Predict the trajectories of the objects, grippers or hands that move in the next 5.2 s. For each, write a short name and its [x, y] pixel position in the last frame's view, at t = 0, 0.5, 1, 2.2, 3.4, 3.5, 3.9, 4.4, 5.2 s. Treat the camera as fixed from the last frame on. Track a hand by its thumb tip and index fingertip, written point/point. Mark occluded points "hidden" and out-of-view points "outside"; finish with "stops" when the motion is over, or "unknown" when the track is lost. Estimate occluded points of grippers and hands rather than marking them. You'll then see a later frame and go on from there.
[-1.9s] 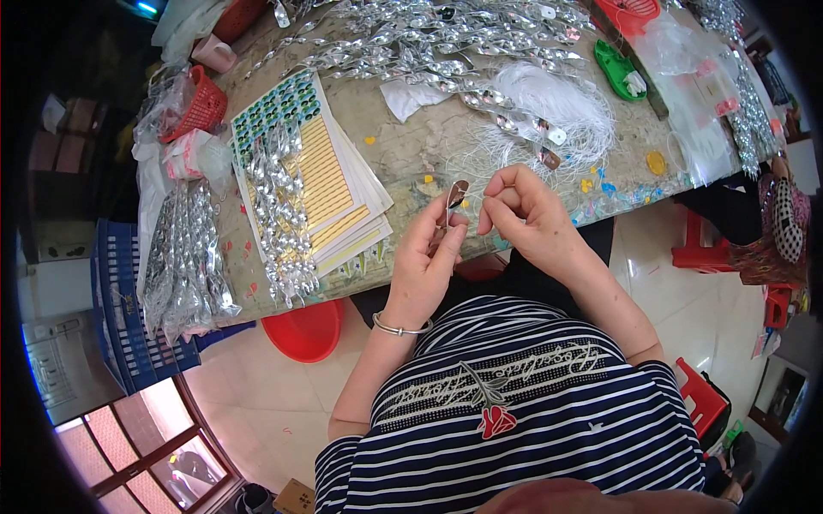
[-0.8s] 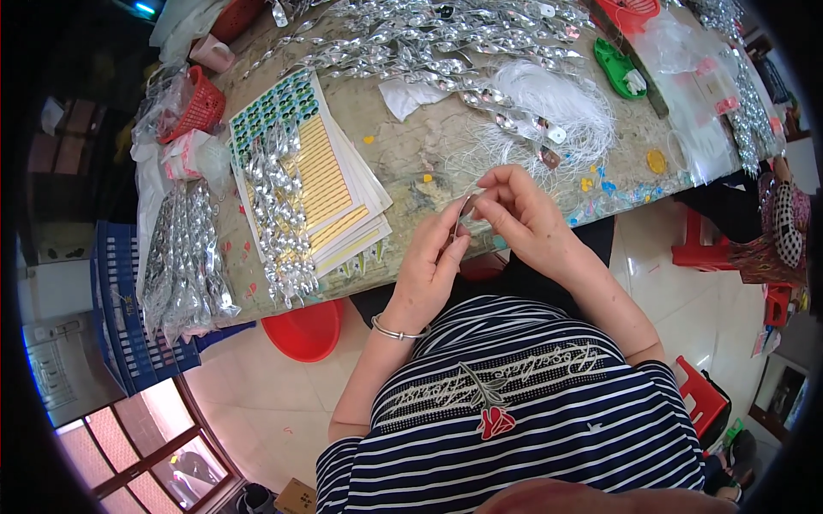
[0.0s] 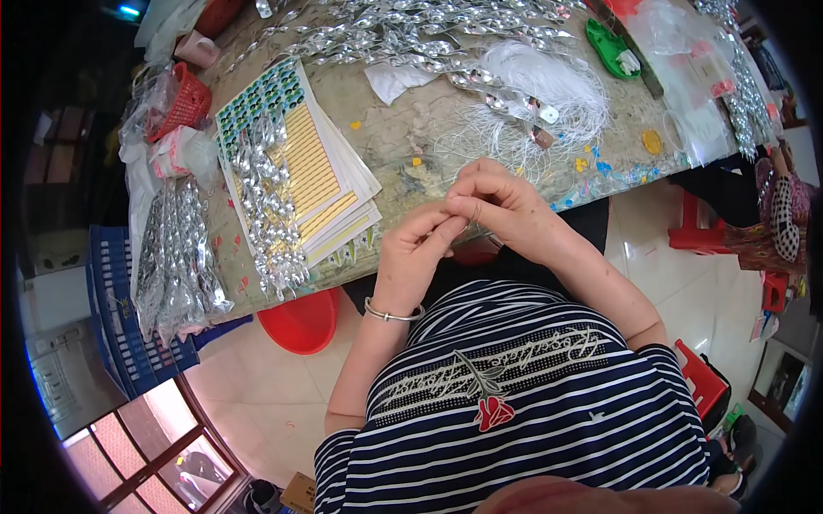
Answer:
silver twisted spiral strip: [424, 239] [394, 270] [360, 299] [358, 290] [358, 294] [361, 295] [360, 295] [363, 293] [365, 283]
thin white string: [449, 209] [469, 197] [462, 205] [475, 210] [470, 221] [474, 222] [475, 229] [468, 208] [476, 202]
left hand: [458, 225]/[462, 214] [400, 245]/[406, 238] [454, 215]/[463, 210] [462, 224]/[471, 219] [468, 236]/[479, 234] [473, 235]/[481, 233] [476, 240]/[484, 239] [462, 219]/[466, 209] [462, 214]/[465, 207]
right hand: [458, 204]/[453, 205] [537, 155]/[536, 156] [474, 203]/[476, 199] [490, 195]/[477, 204] [480, 208]/[472, 205] [484, 212]/[477, 209] [477, 219]/[468, 214] [482, 206]/[475, 204] [500, 185]/[479, 193]

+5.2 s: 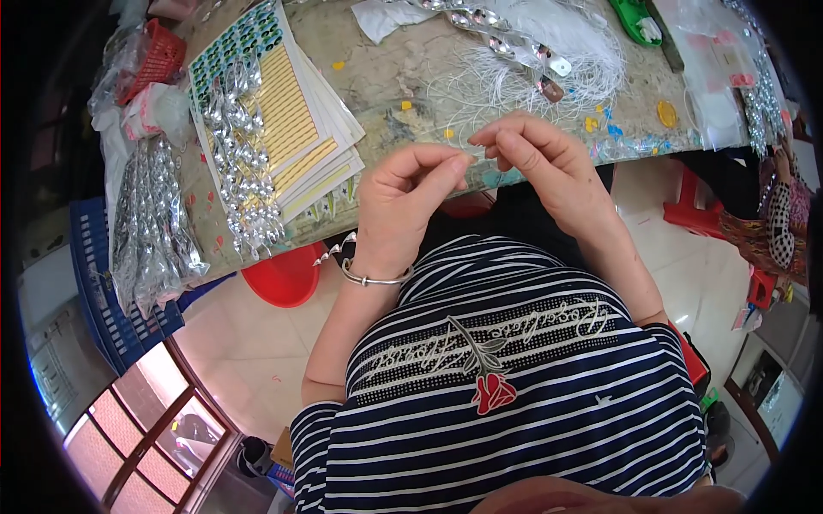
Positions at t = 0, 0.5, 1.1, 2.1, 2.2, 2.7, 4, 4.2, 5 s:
silver twisted spiral strip: [342, 244] [341, 244] [342, 257] [339, 247] [339, 248] [348, 251] [352, 272] [352, 270] [353, 259]
thin white string: [475, 152] [474, 153] [484, 175] [494, 154] [495, 155] [474, 158] [477, 166] [471, 166] [464, 156]
left hand: [457, 165]/[461, 157] [453, 163]/[461, 162] [460, 179]/[471, 179] [452, 180]/[454, 168] [453, 179]/[454, 167] [462, 174]/[467, 165] [470, 180]/[473, 182] [466, 177]/[468, 177] [459, 174]/[462, 161]
right hand: [505, 135]/[479, 142] [498, 163]/[479, 139] [493, 187]/[476, 159] [531, 137]/[520, 146] [535, 135]/[524, 146] [497, 176]/[495, 176] [484, 161]/[481, 162] [486, 153]/[474, 154] [485, 166]/[482, 150]

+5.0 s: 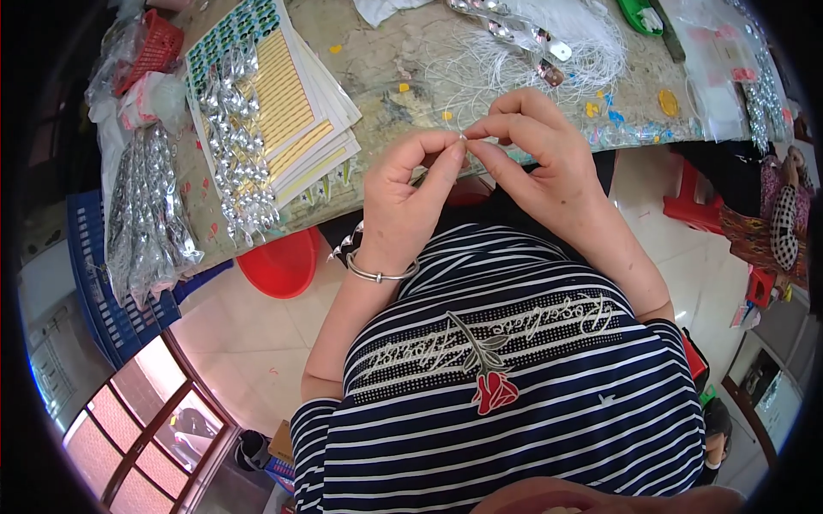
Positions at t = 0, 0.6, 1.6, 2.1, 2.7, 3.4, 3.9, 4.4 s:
silver twisted spiral strip: [348, 240] [349, 236] [347, 247] [345, 246] [339, 243] [338, 249] [396, 221] [250, 116]
thin white string: [463, 136] [468, 135] [476, 154] [475, 146] [475, 145] [518, 136] [517, 95] hidden
left hand: [458, 155]/[461, 143] [459, 147]/[463, 143] [467, 165]/[467, 156] [473, 162]/[474, 150] [454, 171]/[457, 163] [460, 193]/[468, 188] [394, 237]/[403, 224] [266, 136]/[266, 134]
right hand: [485, 146]/[481, 130] [482, 142]/[484, 132] [488, 152]/[486, 146] [488, 146]/[485, 144] [495, 120]/[490, 126] [564, 71]/[561, 77] [583, 41]/[571, 39] [555, 77]/[538, 76]

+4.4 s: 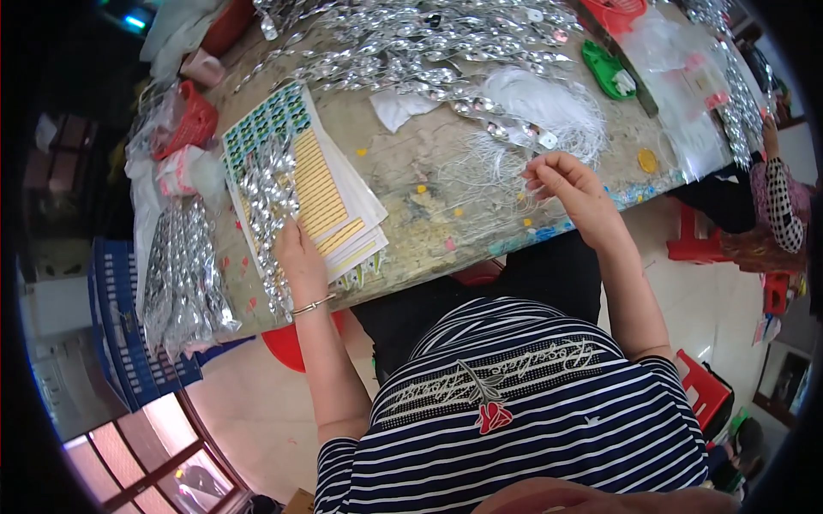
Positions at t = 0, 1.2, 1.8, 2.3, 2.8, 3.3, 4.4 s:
silver twisted spiral strip: [289, 206] [317, 208] stops
silver twisted spiral strip: [481, 104] [602, 66] [485, 218] [437, 243] [431, 236] [446, 226] [424, 220]
thin white string: hidden hidden hidden hidden [514, 189] [469, 233] [460, 235]
left hand: [303, 224]/[301, 222] [326, 225]/[302, 200] [473, 232]/[474, 196] [439, 249]/[446, 237] [442, 245]/[449, 232] [469, 238]/[461, 211] [452, 229]/[443, 210]
right hand: [543, 168]/[529, 168] [673, 73]/[665, 56] [520, 185]/[515, 165] [493, 219]/[496, 207] [521, 188]/[520, 185] [483, 236]/[481, 237] [471, 244]/[463, 242]

